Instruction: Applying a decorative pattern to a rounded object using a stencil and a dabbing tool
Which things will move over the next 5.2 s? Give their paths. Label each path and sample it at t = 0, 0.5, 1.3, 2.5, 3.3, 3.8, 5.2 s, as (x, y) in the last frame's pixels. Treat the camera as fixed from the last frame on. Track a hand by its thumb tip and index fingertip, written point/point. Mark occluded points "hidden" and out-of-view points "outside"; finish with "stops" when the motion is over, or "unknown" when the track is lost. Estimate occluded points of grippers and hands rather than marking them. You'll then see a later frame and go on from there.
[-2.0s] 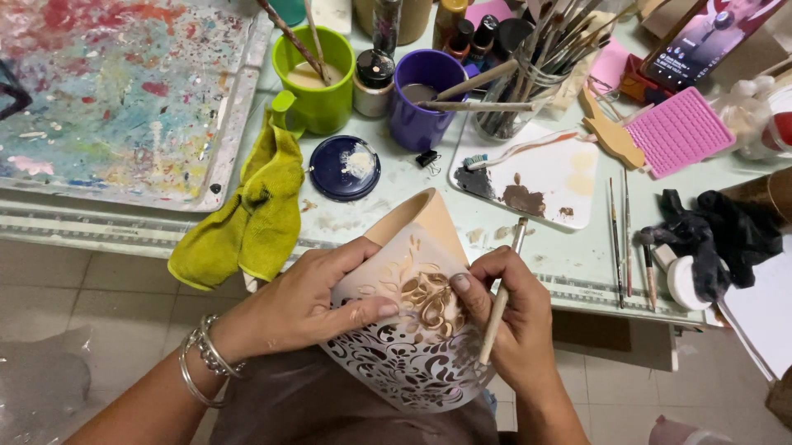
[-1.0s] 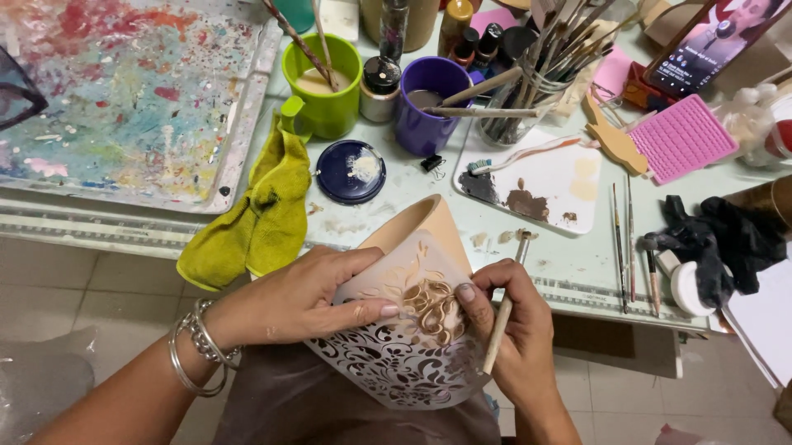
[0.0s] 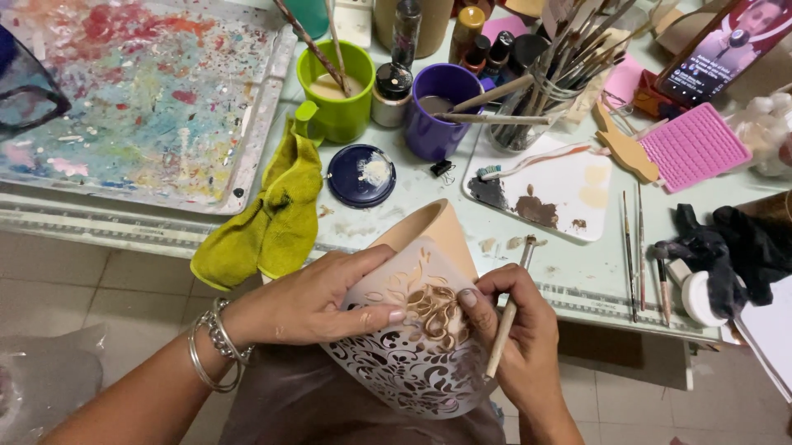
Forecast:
peach-colored rounded pot: (424, 265) (423, 265) (424, 265) (413, 254) stops
white floral stencil sheet: (413, 331) (412, 332) (413, 330) (435, 321) (446, 320) stops
wooden-handled stencil brush: (510, 308) (510, 308) (510, 307) (569, 324) (574, 313) (566, 310) (563, 316)
left hand: (398, 318)/(389, 284) (398, 314)/(370, 300) (397, 315)/(368, 299) (392, 318)/(401, 295) (392, 326)/(405, 289) stops
right hand: (467, 296)/(476, 299) (466, 295)/(473, 296) (464, 297)/(471, 299) (510, 301)/(550, 283) (511, 299)/(564, 295) (506, 295)/(557, 291) (478, 312)/(556, 304)

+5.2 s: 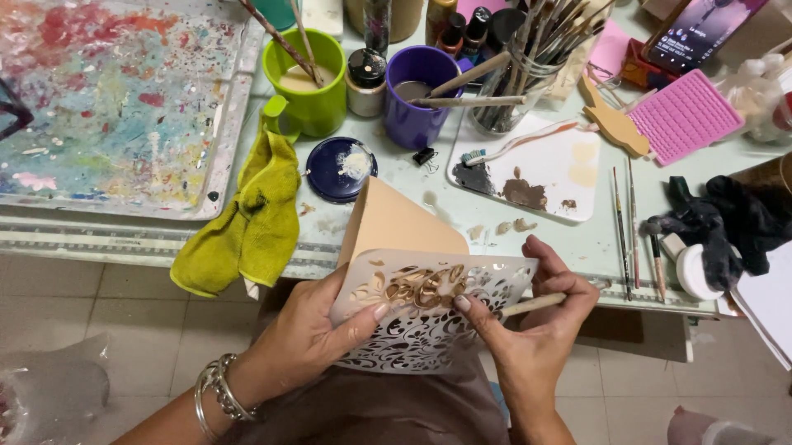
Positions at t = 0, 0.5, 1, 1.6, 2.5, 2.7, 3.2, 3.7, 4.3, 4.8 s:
peach-colored rounded pot: (396, 242) (378, 276) (377, 287) (380, 296) (377, 295) (374, 296) (370, 302) (366, 325) (356, 329) (371, 322)
white floral stencil sheet: (428, 309) (423, 326) (418, 344) (423, 348) (421, 353) (416, 348) (412, 346) (404, 376) (393, 369) (418, 352)
wooden-handled stencil brush: (552, 299) (565, 342) (490, 395) (500, 405) (487, 407) (473, 400) (458, 404) (441, 408) (429, 405) (432, 433)
left hand: (378, 312)/(391, 276) (366, 351)/(366, 319) (368, 373)/(377, 336) (369, 380)/(385, 349) (369, 384)/(382, 354) (370, 385)/(383, 351) (369, 392)/(390, 359) (360, 396)/(371, 351) (351, 401)/(361, 367) (361, 386)/(376, 342)
right hand: (466, 301)/(545, 288) (461, 333)/(558, 331) (432, 376)/(451, 393) (417, 377)/(464, 394) (415, 381)/(458, 389) (420, 372)/(425, 356) (414, 370)/(414, 354) (382, 434)/(401, 369) (374, 410)/(392, 369) (444, 355)/(440, 330)

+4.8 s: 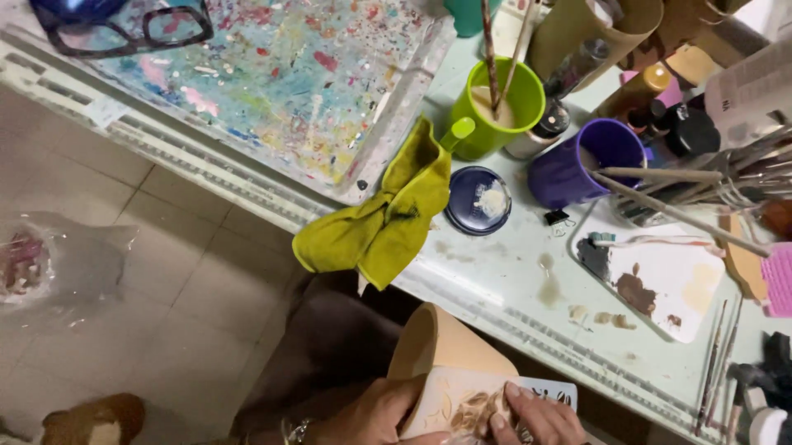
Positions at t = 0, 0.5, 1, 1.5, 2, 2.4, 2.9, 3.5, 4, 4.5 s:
peach-colored rounded pot: (448, 361) (433, 426) outside (438, 425) outside outside (449, 390) (452, 356) (449, 351) (449, 350)
white floral stencil sheet: (489, 413) outside outside outside outside outside (467, 432) (475, 401) (470, 395) (470, 392)
wooden-handled stencil brush: outside outside outside outside outside outside outside (504, 444) (499, 438) (498, 434)
left hand: (451, 439)/(460, 391) outside outside outside outside outside (434, 441)/(446, 392) (436, 414)/(444, 380) (433, 409)/(440, 375) (434, 407)/(449, 377)
right hand: (497, 417)/(504, 393) outside outside outside outside outside outside/(476, 433) (444, 441)/(478, 406) (444, 429)/(475, 399) (444, 426)/(476, 397)

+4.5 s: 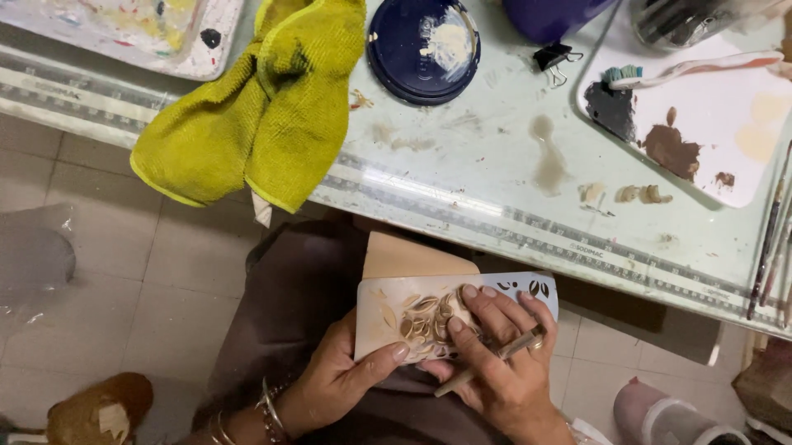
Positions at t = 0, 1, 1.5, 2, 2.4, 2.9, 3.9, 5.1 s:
peach-colored rounded pot: (415, 272) (405, 281) (412, 285) (441, 315) (406, 308) (404, 308) (401, 299) (402, 300)
white floral stencil sheet: (448, 319) (438, 327) (453, 332) (490, 380) (437, 353) (437, 352) (436, 344) (436, 344)
wooden-handled stencil brush: (490, 362) (476, 366) (495, 382) outside (471, 395) stops
left hand: (401, 348)/(419, 305) (395, 347)/(412, 309) (393, 368)/(410, 324) (406, 433)/(413, 415) (382, 376)/(396, 339) (378, 361)/(392, 325) (373, 350)/(392, 315) (371, 352)/(393, 318)
right hand: (422, 364)/(456, 324) (415, 372)/(443, 328) (421, 380)/(456, 344) (497, 402)/(485, 403) (412, 390)/(437, 365) (412, 386)/(437, 361) stops

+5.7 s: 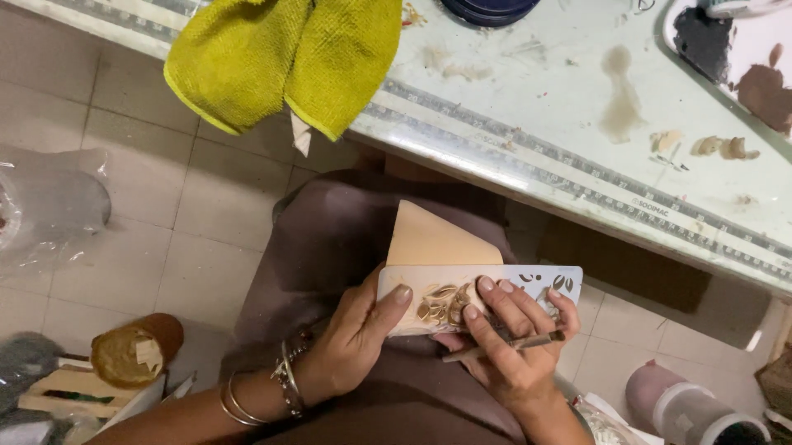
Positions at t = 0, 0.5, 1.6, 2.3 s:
peach-colored rounded pot: (441, 251) (440, 250) (438, 247) (506, 332)
white floral stencil sheet: (473, 299) (472, 297) (473, 297) outside
wooden-handled stencil brush: (504, 347) (503, 342) (502, 341) (623, 384)
left hand: (406, 290)/(427, 269) (403, 301)/(384, 265) (398, 288)/(377, 294) outside/(473, 405)
right hand: (438, 332)/(468, 309) (437, 333)/(469, 304) (434, 343)/(470, 302) outside/(608, 265)

